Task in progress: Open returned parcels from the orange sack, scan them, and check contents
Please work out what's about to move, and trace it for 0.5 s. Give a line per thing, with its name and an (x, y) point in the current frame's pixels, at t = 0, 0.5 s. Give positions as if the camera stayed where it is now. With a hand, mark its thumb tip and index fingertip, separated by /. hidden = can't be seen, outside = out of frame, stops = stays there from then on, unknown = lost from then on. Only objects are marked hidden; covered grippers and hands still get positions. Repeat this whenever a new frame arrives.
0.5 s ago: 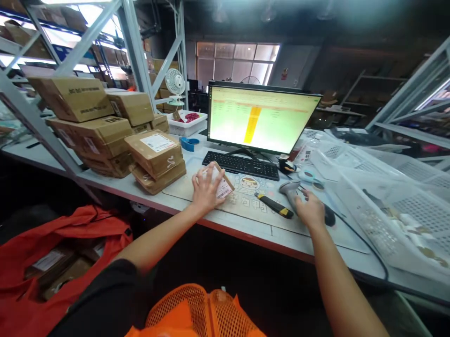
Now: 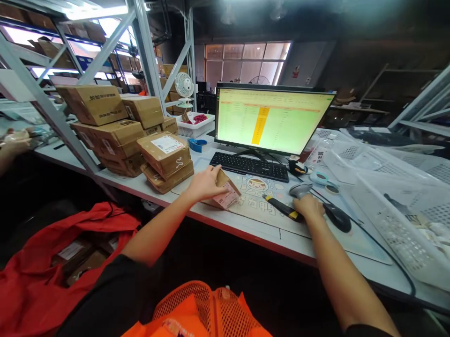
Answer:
grey handheld barcode scanner: (302, 194) (274, 211)
right hand: (297, 197)/(305, 195) (280, 226)/(280, 219)

